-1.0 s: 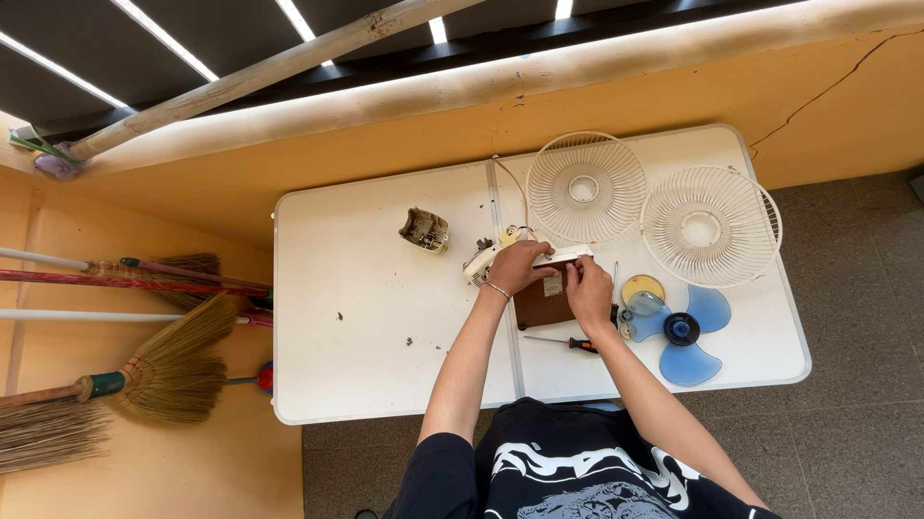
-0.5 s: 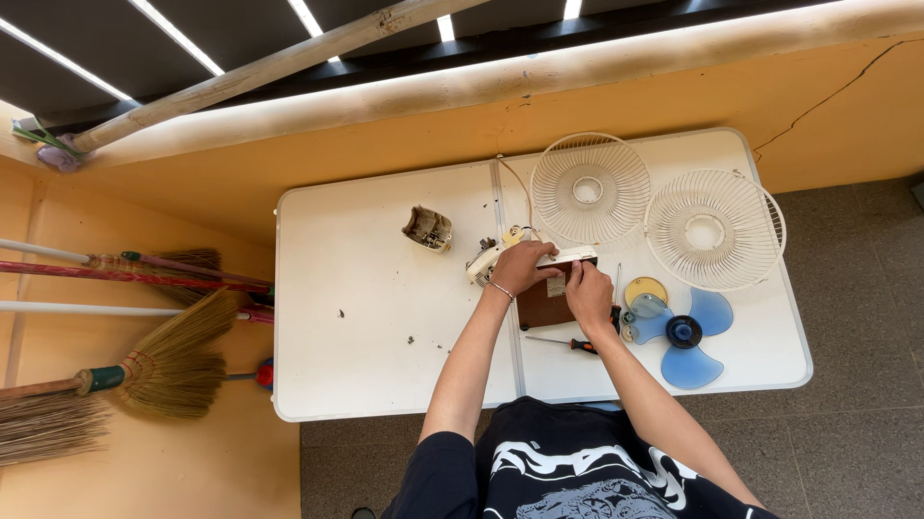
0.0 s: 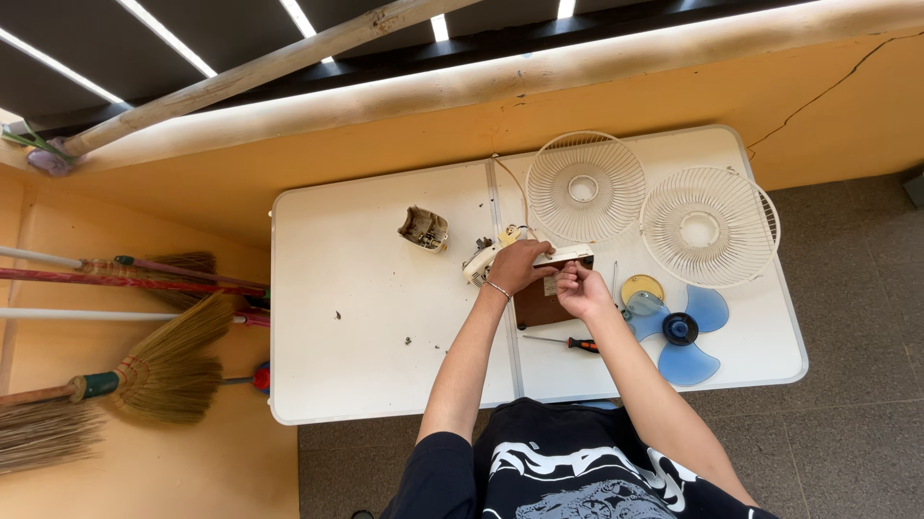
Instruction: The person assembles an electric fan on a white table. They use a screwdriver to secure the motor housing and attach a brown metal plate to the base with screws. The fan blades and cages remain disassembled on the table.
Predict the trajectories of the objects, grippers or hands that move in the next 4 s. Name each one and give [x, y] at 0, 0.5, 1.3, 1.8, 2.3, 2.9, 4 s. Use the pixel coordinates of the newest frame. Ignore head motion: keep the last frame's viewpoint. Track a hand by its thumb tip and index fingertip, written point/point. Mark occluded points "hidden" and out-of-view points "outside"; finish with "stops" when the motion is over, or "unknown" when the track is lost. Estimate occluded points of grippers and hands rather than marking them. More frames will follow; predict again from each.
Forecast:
left hand: [556, 271]/[550, 252] [559, 269]/[549, 241] [524, 331]/[549, 331] [525, 334]/[547, 335] [517, 311]/[511, 314] [539, 298]/[513, 282] [539, 301]/[513, 282]
right hand: [574, 257]/[572, 263] [570, 292]/[562, 299] [544, 356]/[537, 351] [543, 349]/[543, 345] [553, 301]/[553, 295] stops

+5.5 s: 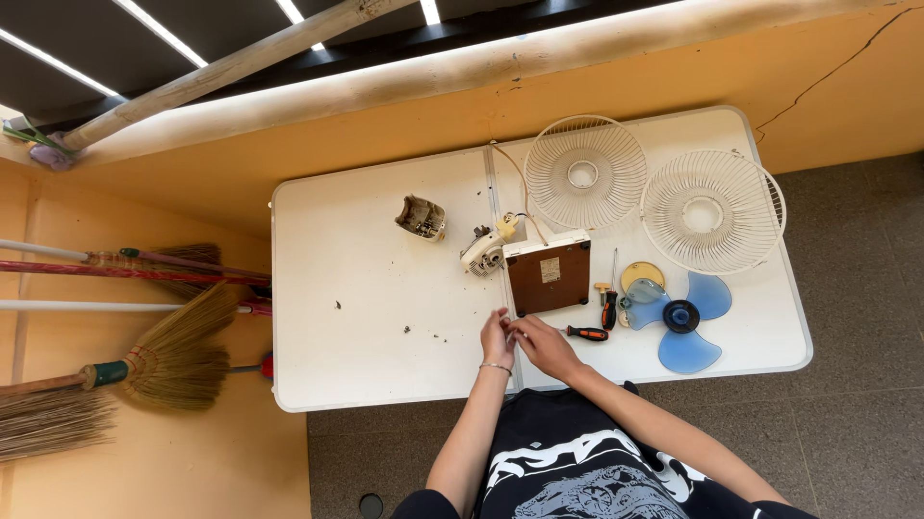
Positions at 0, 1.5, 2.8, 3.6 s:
white fan body with brown base plate: [549, 272] [550, 274] [542, 246] [554, 248]
left hand: [494, 304]/[508, 303] [533, 273]/[509, 256] [504, 227]/[504, 239] [518, 228]/[516, 243]
right hand: [518, 338]/[513, 330] [594, 291]/[586, 292] [614, 282]/[614, 278] [568, 302]/[569, 297]

